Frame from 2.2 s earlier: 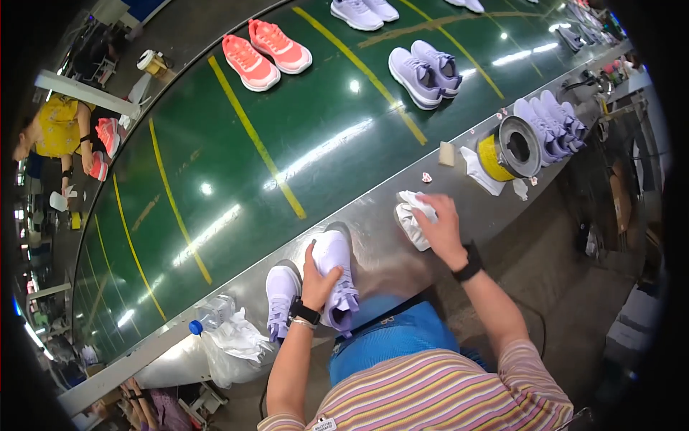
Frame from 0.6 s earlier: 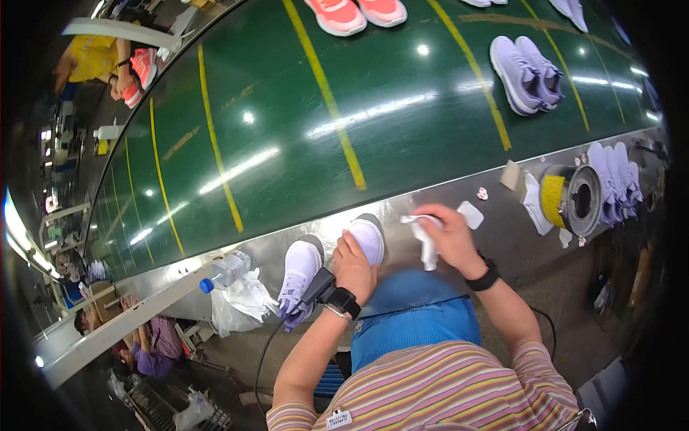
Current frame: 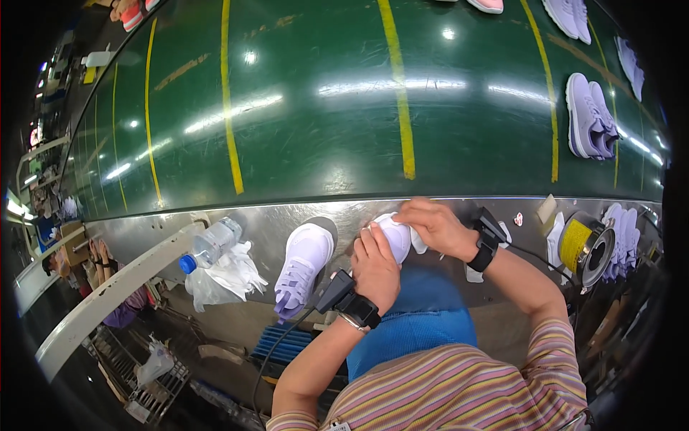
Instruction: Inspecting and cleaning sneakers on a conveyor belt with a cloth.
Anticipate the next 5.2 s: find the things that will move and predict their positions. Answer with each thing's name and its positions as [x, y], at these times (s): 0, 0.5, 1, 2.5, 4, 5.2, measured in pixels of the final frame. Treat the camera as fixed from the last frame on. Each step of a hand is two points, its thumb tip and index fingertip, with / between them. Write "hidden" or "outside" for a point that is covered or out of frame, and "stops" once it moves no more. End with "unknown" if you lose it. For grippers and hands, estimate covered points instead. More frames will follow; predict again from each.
lavender sneaker: [390, 242] [392, 244] [390, 243] [384, 242] [374, 264] [369, 256]
lavender sneaker: [303, 267] [303, 267] [303, 267] [303, 267] [321, 252] [328, 249]
white cleaning cloth: [417, 239] [414, 229] [424, 236] [415, 251] [458, 281] [458, 281]
left hand: [394, 266]/[371, 225] [393, 264]/[373, 225] [391, 266]/[371, 224] [384, 265]/[367, 223] [307, 278]/[315, 260] [326, 271]/[304, 233]
right hand: [408, 221]/[399, 217] [413, 223]/[398, 222] [391, 214]/[394, 210] [417, 238]/[413, 227] [382, 290]/[381, 270] [373, 281]/[407, 251]

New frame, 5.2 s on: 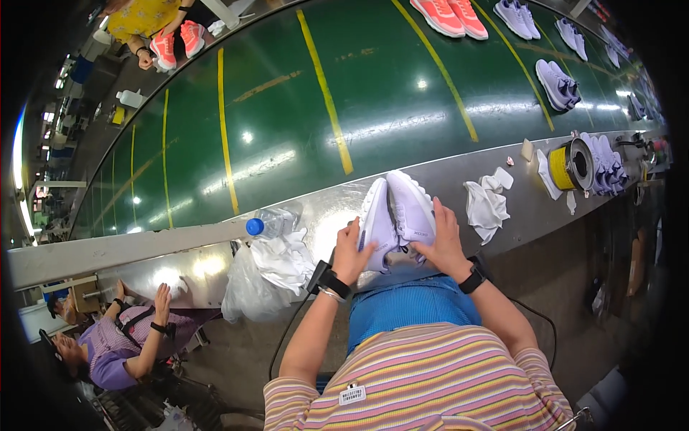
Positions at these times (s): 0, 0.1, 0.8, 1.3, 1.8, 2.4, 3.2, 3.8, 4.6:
lavender sneaker: [412, 213] [416, 214] [415, 217] [415, 217] [415, 217] [415, 217] [415, 217] [406, 218] [428, 211]
lavender sneaker: [376, 224] [378, 225] [371, 259] [379, 277] [383, 276] [374, 259] [346, 213] [353, 230] [353, 230]
white cleaning cloth: [484, 207] [484, 207] [478, 204] [356, 252] [357, 242] [379, 254] [465, 232] [427, 246] [434, 171]
left hand: [376, 247]/[353, 216] [370, 242]/[354, 218] [353, 257]/[349, 252] [363, 272]/[371, 258] [363, 269]/[372, 259] [358, 255]/[372, 250] [327, 217]/[356, 209] [411, 254]/[385, 233] [433, 235]/[398, 207]
right hand: [419, 241]/[440, 199] [427, 237]/[443, 201] [481, 190]/[481, 186] [365, 248]/[364, 245] [365, 246]/[369, 245] [380, 304]/[375, 301] [477, 208]/[475, 207] [430, 240]/[430, 236] [426, 179]/[427, 179]

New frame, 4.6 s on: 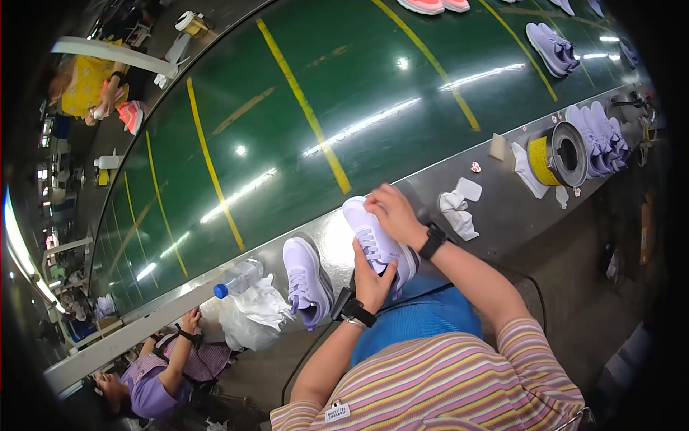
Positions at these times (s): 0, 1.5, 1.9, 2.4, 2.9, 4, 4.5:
lavender sneaker: [379, 244] [381, 241] [391, 234] [375, 253] [364, 266] [362, 268] [369, 264]
white cleaning cloth: [374, 205] [384, 200] [446, 250] [432, 260] [389, 269] [393, 283] [414, 248]
left hand: [391, 263]/[352, 240] [397, 266]/[354, 242] [375, 249]/[402, 214] [370, 255]/[368, 240] [370, 285]/[352, 257] [370, 292]/[342, 270] [356, 269]/[354, 253]
right hand: [372, 209]/[373, 208] [379, 197]/[382, 195] [453, 219]/[451, 219] [430, 255]/[432, 250] [392, 264]/[395, 261] [387, 244]/[393, 239] [426, 207]/[425, 204]

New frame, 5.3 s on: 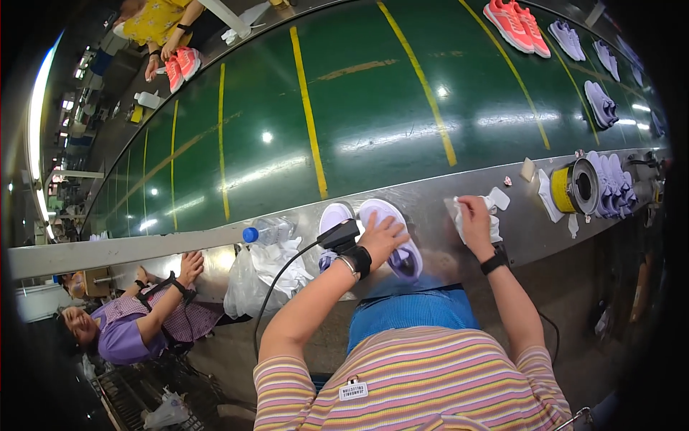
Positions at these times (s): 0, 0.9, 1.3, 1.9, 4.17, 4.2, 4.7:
lavender sneaker: [392, 239] [481, 96] [538, 86] [547, 90] stops
lavender sneaker: [335, 232] [454, 97] [473, 93] [528, 90] stops
pair of lavender sneakers: [603, 183] [603, 183] [603, 183] [592, 182] [374, 232] [373, 234] [267, 66]
lavender sneaker: [618, 181] [618, 181] [618, 181] [618, 181] [614, 199] [613, 198] [624, 149]
lavender sneaker: [628, 186] [628, 186] [628, 186] [628, 186] [623, 195] [622, 194] [634, 146]
left hand: [389, 248]/[409, 235] [444, 127]/[435, 105] [461, 102]/[442, 100] [496, 133]/[484, 128] [406, 281]/[385, 268] [404, 278]/[384, 268] [293, 83]/[273, 79]
right hand: [463, 210]/[462, 203] [483, 120]/[488, 110] [546, 119]/[541, 108] [594, 203]/[596, 207] [616, 220]/[621, 213] [616, 216]/[621, 210] [629, 193]/[635, 188]

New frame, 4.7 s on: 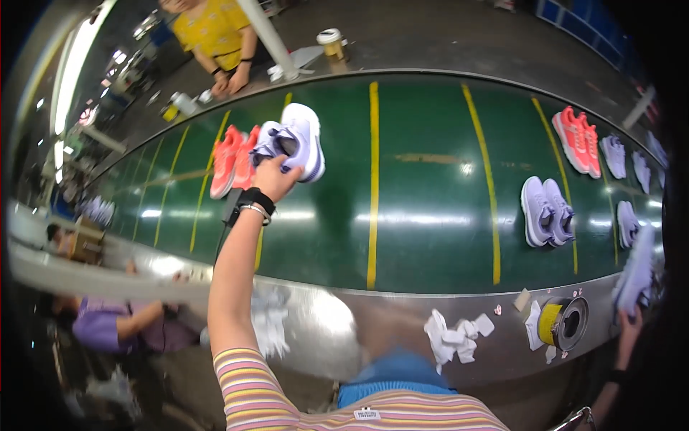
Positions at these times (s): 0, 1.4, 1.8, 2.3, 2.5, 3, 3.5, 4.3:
white cleaning cloth: [439, 337] [439, 337] [439, 337] [439, 337] [439, 337] [439, 337] [439, 337] [388, 339]
pair of lavender sneakers: [291, 142] [215, 125] stops
lavender sneaker: [631, 275] [335, 356] [340, 345] [333, 342] [332, 341] [327, 343] [322, 327] [322, 327]
lavender sneaker: [643, 269] [365, 309] [374, 324] [384, 340] [386, 342] [388, 345] [370, 352] [373, 372]
left hand: [310, 169]/[294, 156] [342, 373]/[309, 350] [351, 367]/[324, 332] [321, 355]/[320, 332] [320, 351]/[320, 328] [314, 353]/[315, 327] [332, 356]/[323, 317] [380, 358]/[377, 340]
right hand: [623, 322]/[630, 315] [373, 334]/[382, 307] [381, 347]/[385, 322] [388, 366]/[385, 356] [391, 368]/[387, 355] [391, 366]/[396, 343] [371, 375]/[371, 361] [383, 332]/[384, 332]

